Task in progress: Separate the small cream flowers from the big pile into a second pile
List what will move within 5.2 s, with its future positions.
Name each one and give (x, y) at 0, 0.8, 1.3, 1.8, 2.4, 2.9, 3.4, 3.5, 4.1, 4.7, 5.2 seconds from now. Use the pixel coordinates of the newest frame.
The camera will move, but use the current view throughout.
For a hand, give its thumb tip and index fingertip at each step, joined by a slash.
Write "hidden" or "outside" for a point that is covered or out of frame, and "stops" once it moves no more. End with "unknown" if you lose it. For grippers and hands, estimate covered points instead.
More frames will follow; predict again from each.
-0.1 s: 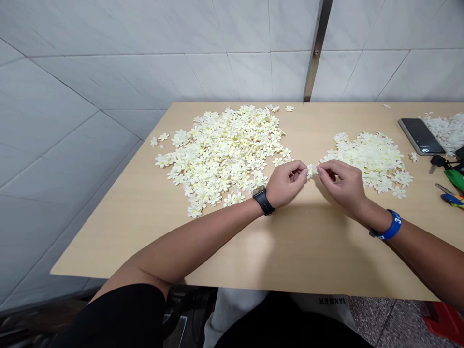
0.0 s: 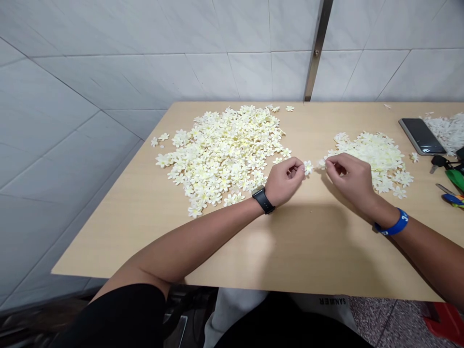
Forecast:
left hand: (304, 168)/(303, 176) (314, 172)/(311, 181) (311, 173)/(308, 180) (310, 172)/(308, 180) (313, 174)/(310, 181) (308, 171)/(306, 176) (315, 173)/(312, 178) (316, 174)/(312, 179) (315, 176)/(310, 180) stops
right hand: (330, 163)/(326, 170) (311, 176)/(311, 179) (318, 173)/(311, 178) (316, 175)/(309, 179) (318, 175)/(310, 179) (331, 163)/(327, 168) (313, 179)/(310, 179) stops

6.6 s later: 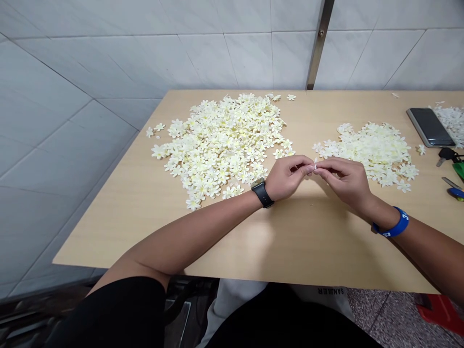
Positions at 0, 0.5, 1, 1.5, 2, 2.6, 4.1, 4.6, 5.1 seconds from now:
left hand: (317, 166)/(314, 173) (319, 166)/(314, 173) (314, 170)/(312, 174) (308, 164)/(311, 169) (284, 187)/(283, 171) (267, 167)/(270, 165) (313, 178)/(309, 185) (306, 169)/(301, 181) (310, 173)/(304, 184)
right hand: (315, 170)/(312, 173) (316, 170)/(313, 173) (323, 166)/(319, 173) (351, 150)/(335, 144) (341, 160)/(325, 154) (330, 165)/(318, 163) (313, 175)/(317, 185) (312, 177)/(308, 164) (315, 176)/(317, 185)

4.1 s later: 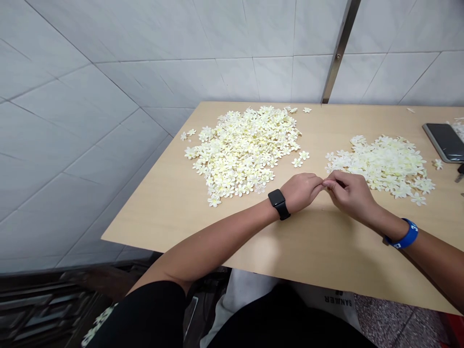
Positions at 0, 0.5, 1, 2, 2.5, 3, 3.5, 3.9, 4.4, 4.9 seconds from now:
small stack of cream flowers: hidden (325, 176) (326, 182) (331, 192) (327, 177) (334, 177) (328, 182) (331, 178) (328, 176) (327, 173)
left hand: (325, 185)/(321, 191) (319, 176)/(313, 186) (323, 179)/(317, 190) (334, 182)/(315, 196) (328, 180)/(326, 178) (329, 180)/(331, 184) (328, 183)/(330, 183) (331, 186)/(330, 181) (327, 182)/(319, 185) (320, 175)/(327, 171)
right hand: (326, 182)/(329, 191) (325, 183)/(322, 171) (327, 182)/(329, 191) (317, 192)/(326, 200) (327, 175)/(324, 190) (328, 183)/(327, 187) (330, 178)/(321, 178) (327, 180)/(323, 184) (330, 177)/(326, 185) (330, 176)/(325, 177)

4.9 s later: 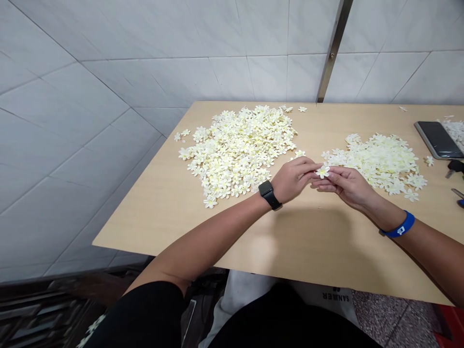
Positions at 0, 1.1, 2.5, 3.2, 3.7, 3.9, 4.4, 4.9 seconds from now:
left hand: (316, 173)/(323, 169) (319, 178)/(327, 175) (324, 173)/(320, 178) (328, 174)/(321, 179) stops
right hand: (326, 174)/(321, 175) (322, 180)/(315, 182) (322, 177)/(320, 178) (324, 177)/(322, 179) stops

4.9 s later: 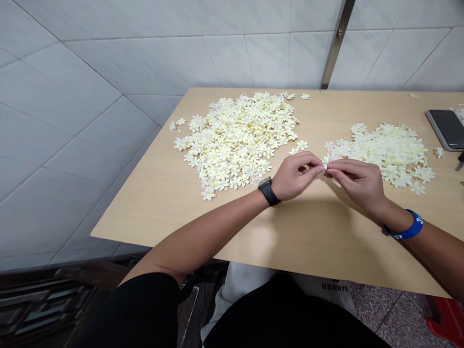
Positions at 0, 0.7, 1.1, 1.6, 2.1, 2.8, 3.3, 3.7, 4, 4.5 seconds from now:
left hand: (330, 168)/(323, 173) (325, 170)/(322, 174) (325, 170)/(322, 175) (320, 168)/(318, 172) (316, 163)/(315, 167) (316, 162)/(315, 167) (322, 164)/(321, 169) (328, 167)/(326, 172) stops
right hand: (328, 170)/(325, 174) (329, 171)/(324, 175) (329, 171)/(325, 176) (335, 164)/(333, 171) (345, 158)/(339, 159) (340, 158)/(336, 164) (326, 169)/(324, 169) (326, 170)/(325, 172) (326, 171)/(325, 173) (330, 170)/(326, 173)

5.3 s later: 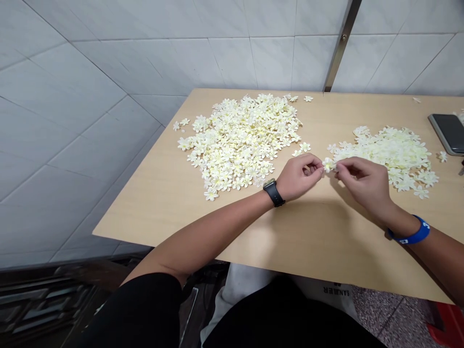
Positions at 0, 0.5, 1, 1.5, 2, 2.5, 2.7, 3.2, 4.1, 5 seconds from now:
single cream flower: (334, 167) (327, 133) stops
left hand: (324, 169)/(320, 173) (325, 167)/(323, 171) (334, 170)/(327, 175) (336, 169)/(327, 174) (335, 171)/(326, 176) (320, 164)/(319, 169) (325, 167)/(323, 172) (322, 166)/(320, 171) (333, 169)/(326, 174) (333, 170)/(327, 174)
right hand: (340, 166)/(334, 170) (328, 172)/(327, 172) (329, 172)/(329, 175) (332, 171)/(326, 175) (335, 171)/(329, 178) (348, 157)/(343, 158) (330, 171)/(329, 171) (348, 157)/(344, 162) (328, 172)/(326, 174) (328, 173)/(326, 174)

